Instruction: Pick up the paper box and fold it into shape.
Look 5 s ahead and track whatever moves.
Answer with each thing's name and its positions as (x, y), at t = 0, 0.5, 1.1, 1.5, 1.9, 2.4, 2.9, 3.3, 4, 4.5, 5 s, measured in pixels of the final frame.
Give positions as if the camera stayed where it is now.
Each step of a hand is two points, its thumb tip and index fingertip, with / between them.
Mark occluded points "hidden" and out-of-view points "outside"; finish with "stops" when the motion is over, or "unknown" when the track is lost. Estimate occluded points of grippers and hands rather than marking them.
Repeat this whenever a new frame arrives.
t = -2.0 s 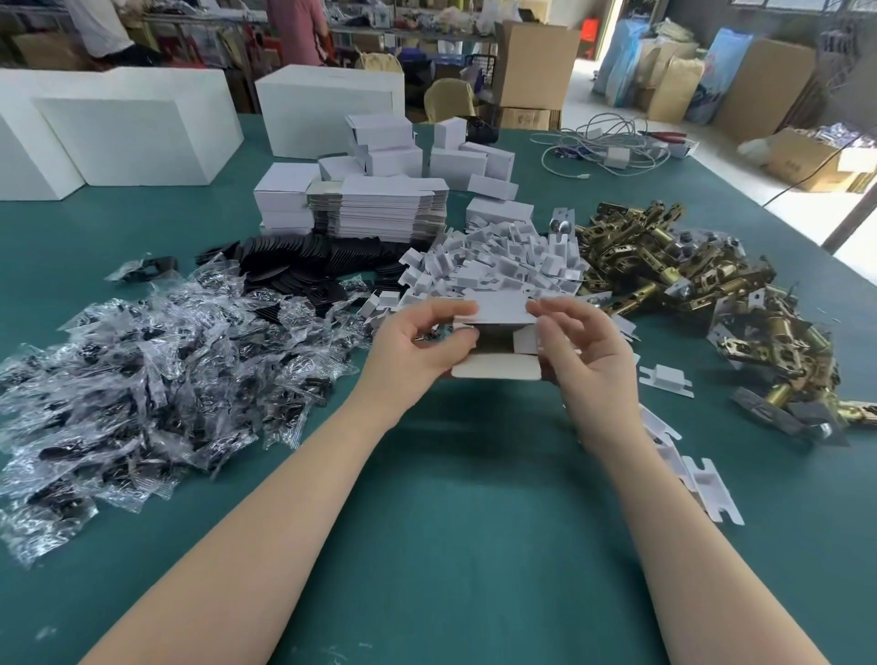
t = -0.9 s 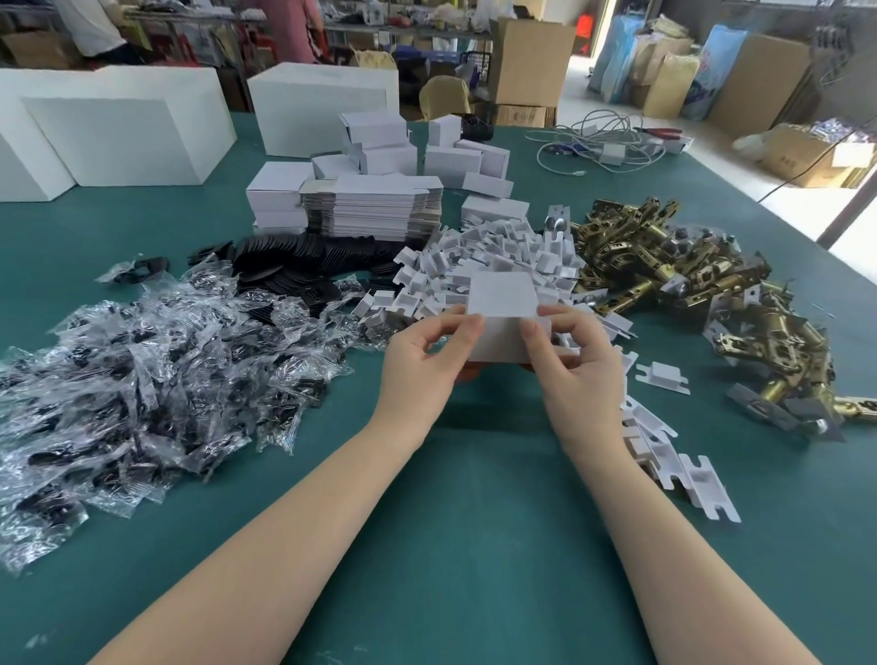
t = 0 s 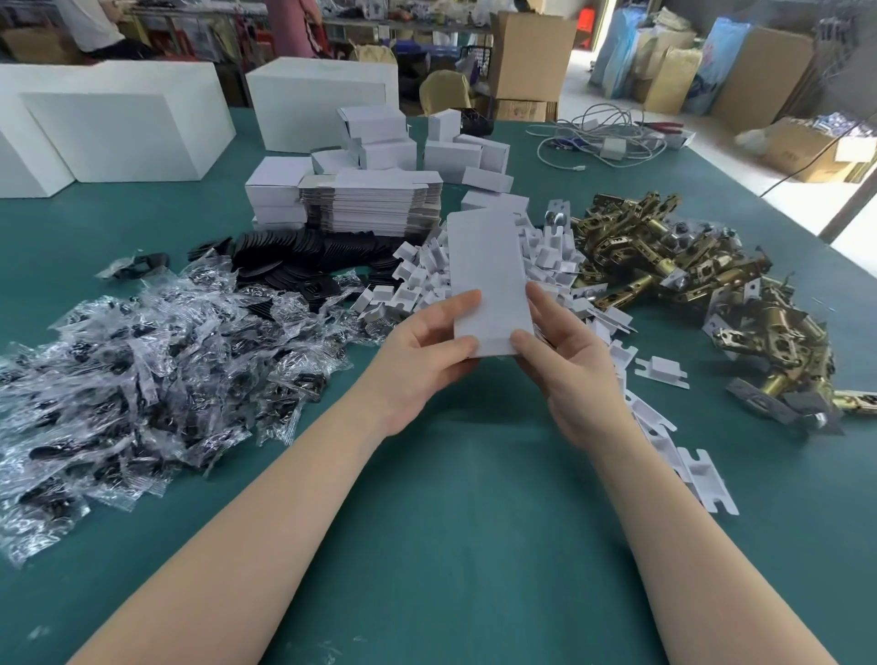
white paper box: (489, 282) (488, 285) (486, 284) (486, 284) (486, 287) (485, 326) (425, 365) (426, 373) (415, 368) (408, 358) (408, 359)
left hand: (476, 345)/(488, 298) (473, 351)/(486, 302) (474, 357)/(483, 298) (471, 350)/(484, 297) (474, 346)/(485, 298) (519, 373)/(496, 288) (517, 394)/(490, 304) (509, 394)/(485, 315) (508, 370)/(476, 302) (492, 357)/(451, 284) (493, 362)/(454, 288)
right hand: (512, 338)/(523, 289) (510, 345)/(523, 292) (504, 339)/(524, 288) (505, 340)/(526, 291) (503, 339)/(524, 291) (550, 312)/(540, 309) (507, 321)/(505, 309) (502, 329)/(503, 309) (479, 344)/(481, 302) (481, 346)/(481, 302) (485, 343)/(476, 308)

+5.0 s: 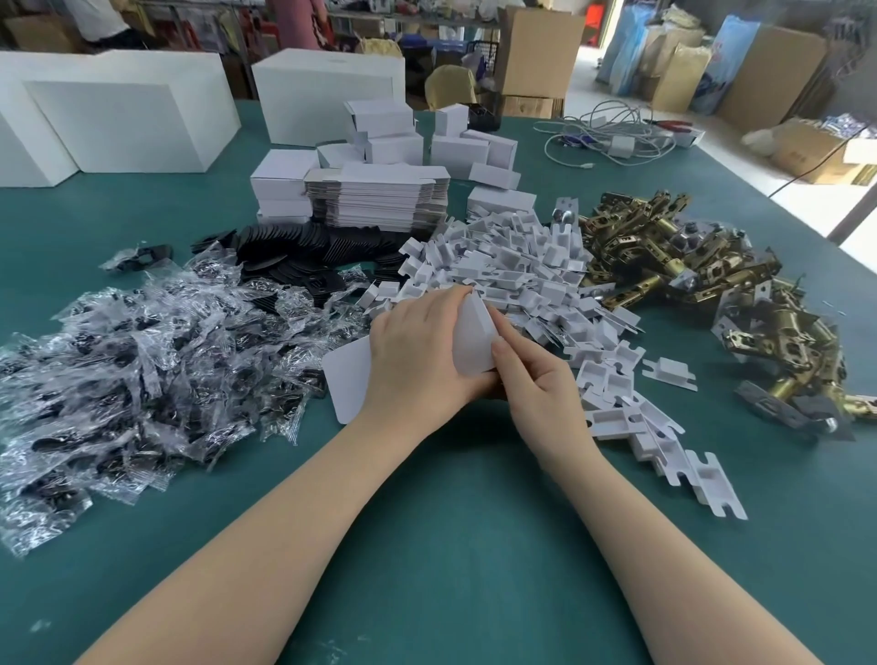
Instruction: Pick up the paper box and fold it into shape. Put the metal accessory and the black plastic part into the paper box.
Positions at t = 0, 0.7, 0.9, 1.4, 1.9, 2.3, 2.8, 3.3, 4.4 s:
white paper box: (414, 357) (407, 353) (410, 358) (409, 360) (410, 364) (417, 362) (491, 337) (511, 303) (498, 318)
left hand: (500, 361)/(461, 285) (497, 351)/(450, 280) (498, 352)/(454, 284) (488, 353)/(455, 286) (467, 352)/(457, 286) (484, 368)/(470, 301) (509, 383)/(474, 302) (411, 255)/(464, 275) (475, 347)/(472, 310)
right hand: (493, 342)/(484, 306) (494, 341)/(486, 317) (496, 343)/(490, 321) (488, 355)/(487, 326) (471, 361)/(480, 312) (468, 358)/(488, 297) (567, 306)/(565, 284) (531, 340)/(544, 309) (799, 346)/(838, 369)

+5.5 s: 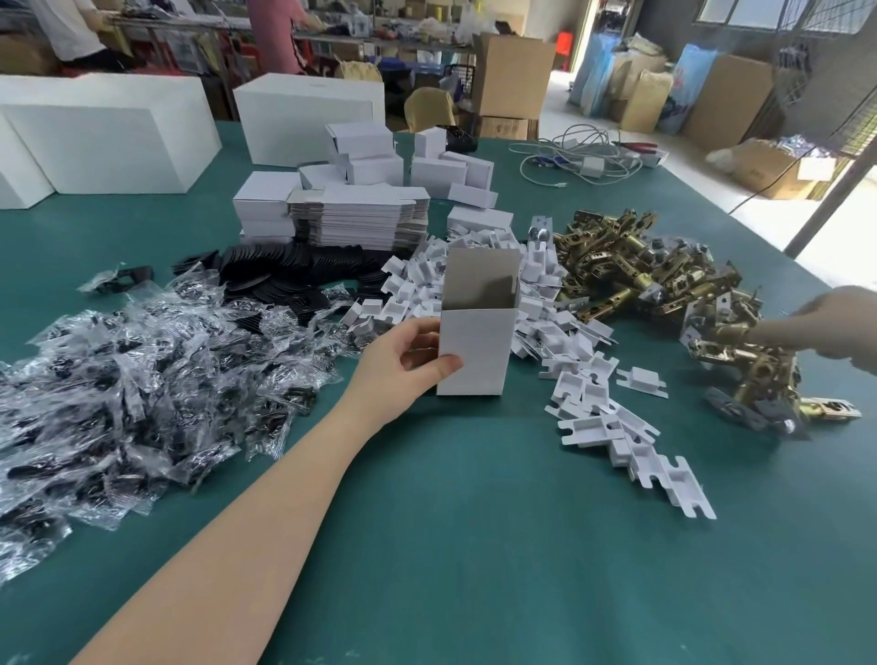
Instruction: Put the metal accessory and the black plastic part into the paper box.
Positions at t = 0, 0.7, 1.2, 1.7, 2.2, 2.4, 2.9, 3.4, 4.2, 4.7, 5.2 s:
brass door latch: (729, 330) (716, 311) (701, 280) (469, 261) (475, 297) hidden hidden hidden hidden hidden hidden
white plastic insert: hidden hidden hidden hidden hidden hidden hidden hidden hidden (535, 331) (490, 278)
right hand: (747, 336)/(803, 358) (723, 281)/(746, 291) (704, 246)/(714, 246) (485, 214)/(483, 208) (461, 279)/(467, 277) (467, 282)/(468, 281) (520, 338)/(530, 331) (532, 329)/(540, 332) (524, 336)/(527, 332) (535, 310)/(528, 316) (493, 286)/(478, 272)

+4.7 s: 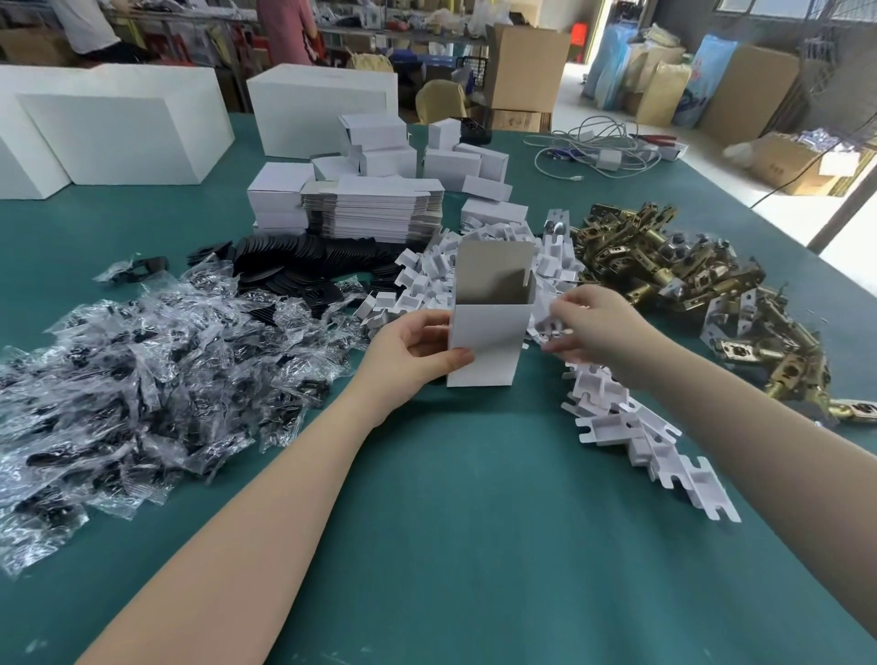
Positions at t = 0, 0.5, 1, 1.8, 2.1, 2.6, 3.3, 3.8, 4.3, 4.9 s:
white plastic insert: (552, 326) (510, 272) hidden hidden hidden hidden hidden hidden hidden hidden
left hand: (469, 355)/(464, 317) (468, 356)/(462, 319) (468, 354)/(461, 318) (375, 195)/(384, 194) (315, 274)/(325, 253) (271, 263)/(281, 264) (280, 268)/(307, 270) (281, 287)/(292, 275) (325, 279)/(289, 284) (327, 246)/(313, 268)
right hand: (552, 305)/(545, 311) (513, 280)/(497, 265) (505, 277)/(494, 276) (466, 348)/(495, 312) stops

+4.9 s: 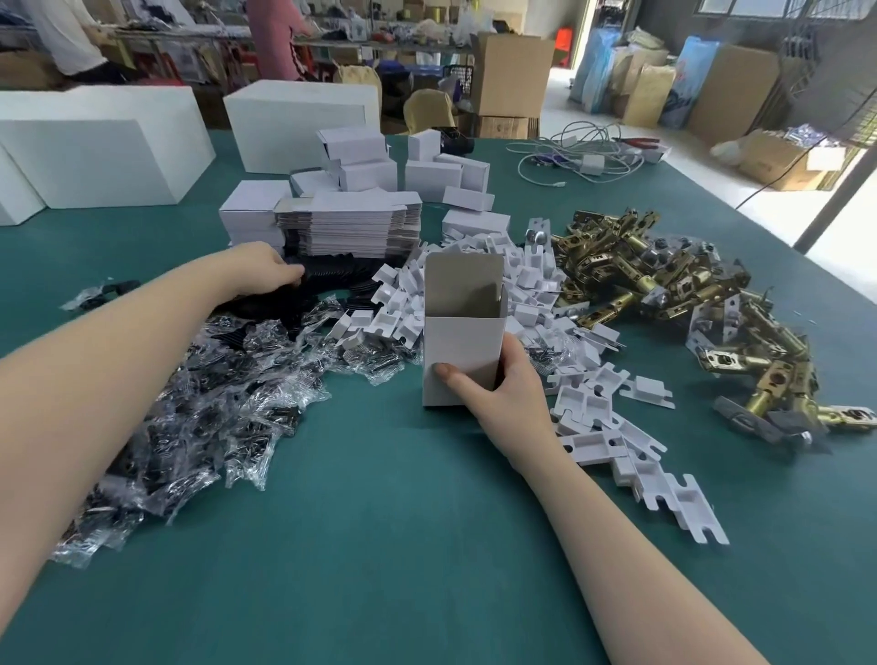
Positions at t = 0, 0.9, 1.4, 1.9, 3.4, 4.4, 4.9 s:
black strike plate: hidden (325, 242) (490, 273) (473, 299) (463, 270) hidden hidden
left hand: (301, 265)/(288, 287) (328, 230)/(338, 247) (474, 272)/(501, 234) (466, 294)/(481, 286) (459, 256)/(474, 257) (339, 333)/(345, 322) (338, 380)/(332, 345)
right hand: (440, 366)/(467, 334) (441, 367)/(470, 330) (442, 367)/(469, 335) (443, 365)/(470, 332) (466, 342)/(466, 337) (452, 384)/(468, 341) (451, 381)/(465, 339)

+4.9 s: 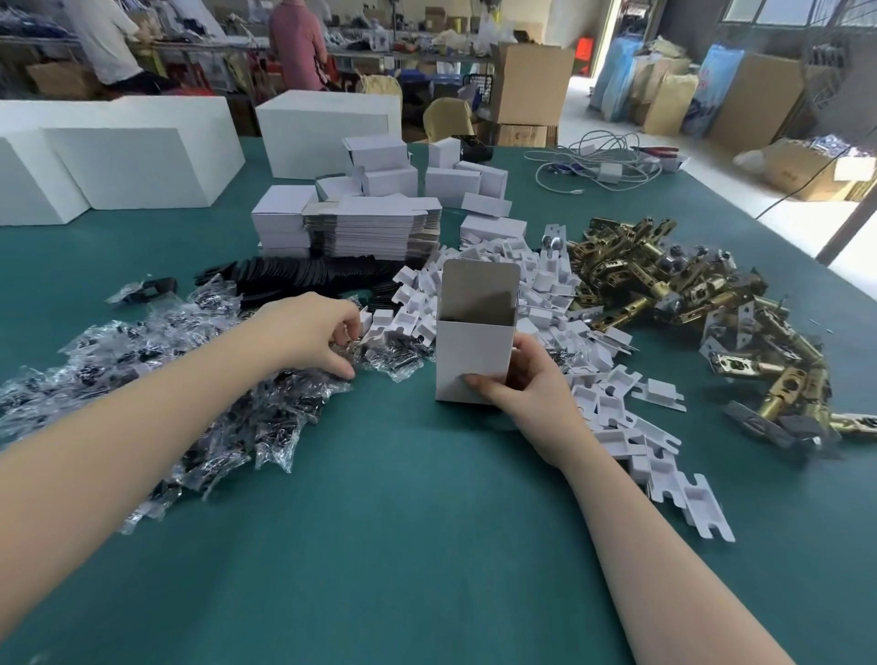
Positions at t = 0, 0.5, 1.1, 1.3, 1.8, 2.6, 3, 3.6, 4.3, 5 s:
small clear bag of screws: (345, 355) (341, 314) (363, 274) (437, 230) hidden hidden hidden hidden hidden hidden
left hand: (359, 374)/(355, 341) (363, 286)/(364, 278) (358, 270)/(352, 242) (430, 236)/(430, 191) (492, 291)/(511, 291) (463, 341)/(444, 288) (455, 332)/(466, 307) (446, 305)/(433, 269) (459, 332)/(459, 315) (456, 318)/(456, 303)
right hand: (467, 378)/(482, 338) (467, 375)/(482, 336) (467, 375)/(484, 336) (466, 375)/(484, 337) (466, 374)/(485, 334) (482, 373)/(506, 304) (492, 339)/(498, 310) (508, 311)/(527, 272) (495, 334)/(500, 318) (501, 317)/(507, 299)

